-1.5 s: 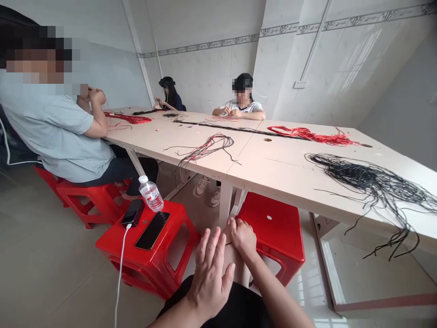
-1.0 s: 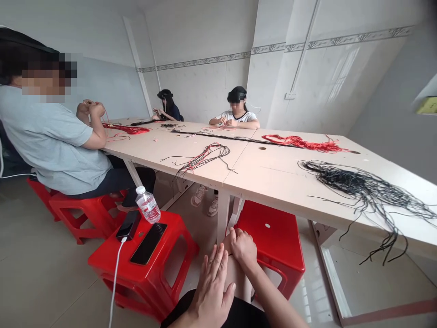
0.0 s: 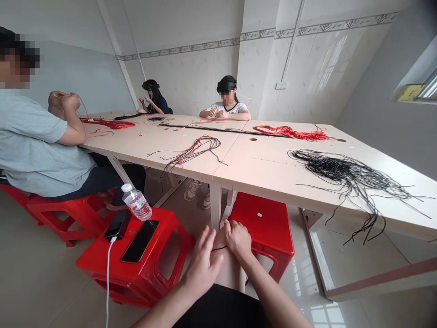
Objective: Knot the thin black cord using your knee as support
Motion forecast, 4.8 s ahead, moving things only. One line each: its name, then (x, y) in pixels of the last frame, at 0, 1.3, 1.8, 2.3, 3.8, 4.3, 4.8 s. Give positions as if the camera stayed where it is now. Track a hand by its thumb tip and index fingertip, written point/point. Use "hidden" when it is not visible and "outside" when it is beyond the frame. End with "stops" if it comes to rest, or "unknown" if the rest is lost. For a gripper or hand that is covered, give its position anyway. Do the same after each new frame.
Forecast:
thin black cord: (219, 248) (225, 248) (230, 248) (231, 245) (228, 243) stops
left hand: (215, 251)/(216, 229) (221, 249)/(226, 245) (221, 253)/(226, 244) (222, 244)/(224, 237) (227, 254)/(225, 246) (223, 253)/(223, 246) (223, 254)/(222, 246)
right hand: (227, 220)/(228, 228) (234, 220)/(234, 227) (239, 219)/(239, 229) (240, 219)/(240, 229) (236, 215)/(237, 227) stops

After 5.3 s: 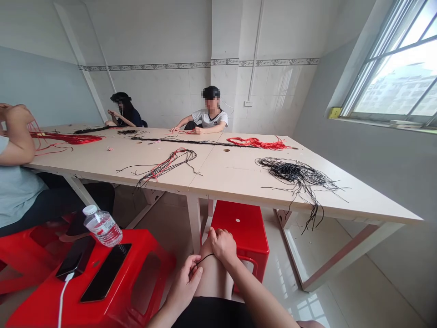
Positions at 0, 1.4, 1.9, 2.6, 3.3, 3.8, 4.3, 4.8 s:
thin black cord: (206, 256) (206, 258) (210, 255) (214, 253) (213, 254) (223, 253) stops
left hand: (202, 266)/(202, 260) (201, 266)/(200, 260) (204, 265)/(203, 256) (214, 279)/(217, 263) (221, 299)/(227, 295) (223, 253)/(225, 250) (222, 252)/(224, 260) (222, 256)/(223, 265)
right hand: (212, 227)/(214, 237) (213, 227)/(215, 236) (217, 227)/(219, 237) (217, 226)/(218, 237) (220, 226)/(222, 236) (227, 224)/(222, 232) (235, 225)/(224, 225) (227, 256)/(223, 251)

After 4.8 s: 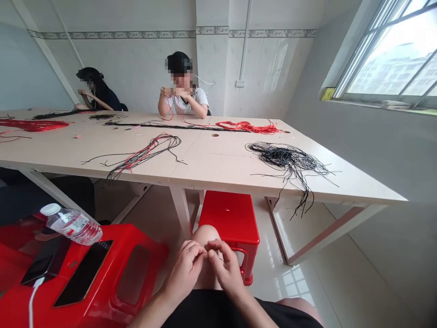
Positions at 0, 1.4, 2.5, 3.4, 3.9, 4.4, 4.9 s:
thin black cord: (207, 250) (207, 264) (207, 244) (209, 254) (203, 263) stops
left hand: (205, 253)/(206, 262) (200, 258)/(204, 262) (197, 241)/(199, 247) (207, 252)/(210, 256) (202, 261)/(204, 257) (197, 266)/(201, 261) (199, 267)/(203, 260)
right hand: (210, 253)/(207, 248) (211, 272)/(207, 269) (220, 235)/(218, 236) (209, 259)/(209, 253) (206, 262)/(206, 270) (202, 265)/(202, 272) (204, 267)/(199, 269)

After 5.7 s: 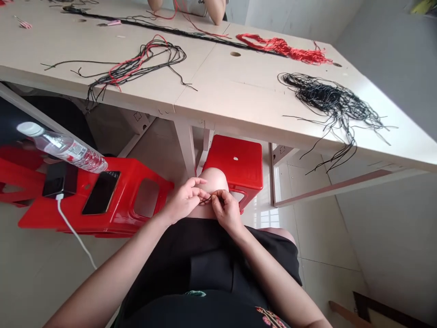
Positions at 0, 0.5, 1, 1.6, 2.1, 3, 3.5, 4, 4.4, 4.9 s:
thin black cord: (207, 200) (210, 197) (215, 199) (213, 201) (211, 201) (214, 199) (218, 202) (215, 202) stops
left hand: (204, 198)/(206, 184) (208, 197)/(210, 184) (211, 198)/(211, 186) (210, 203)/(212, 193) (206, 205)/(208, 194) (198, 206)/(206, 204) (199, 207)/(206, 205) (194, 207)/(204, 206) stops
right hand: (213, 195)/(211, 198) (212, 199)/(210, 201) (221, 201)/(221, 197) (218, 199)/(217, 204) (215, 200)/(212, 199) (225, 192)/(224, 193) (223, 228)/(220, 228) (219, 233)/(216, 235) stops

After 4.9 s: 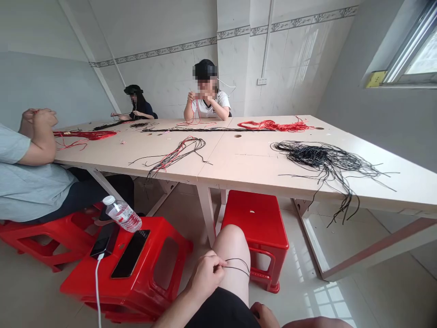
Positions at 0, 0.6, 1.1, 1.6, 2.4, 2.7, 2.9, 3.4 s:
left hand: (219, 266)/(229, 266) (218, 265)/(227, 266) (220, 265)/(228, 264) (221, 265)/(228, 264) (222, 265)/(229, 264) (222, 267)/(227, 262) (221, 268)/(225, 253) (221, 267)/(223, 249)
right hand: (251, 314)/(248, 319) (293, 305)/(290, 302) (233, 306)/(228, 304) (234, 276)/(231, 270) (245, 296)/(237, 276) (244, 282)/(236, 267) (246, 279)/(239, 272) (254, 281)/(249, 278)

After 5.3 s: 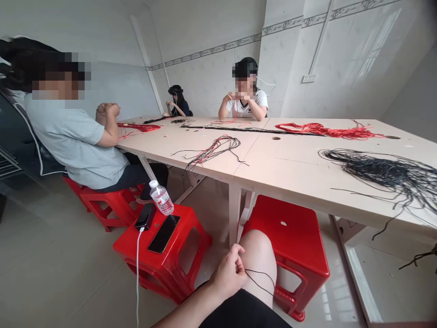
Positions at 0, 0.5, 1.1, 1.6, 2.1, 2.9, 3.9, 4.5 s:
thin black cord: (260, 278) (260, 276) (265, 273) (262, 270) (263, 273) (257, 255) (256, 241) (260, 243)
left hand: (239, 276)/(244, 256) (240, 271)/(245, 253) (246, 266)/(248, 251) (247, 269)/(249, 252) (250, 268)/(251, 252) (253, 257)/(251, 240) (252, 243)/(250, 228) (259, 244)/(257, 232)

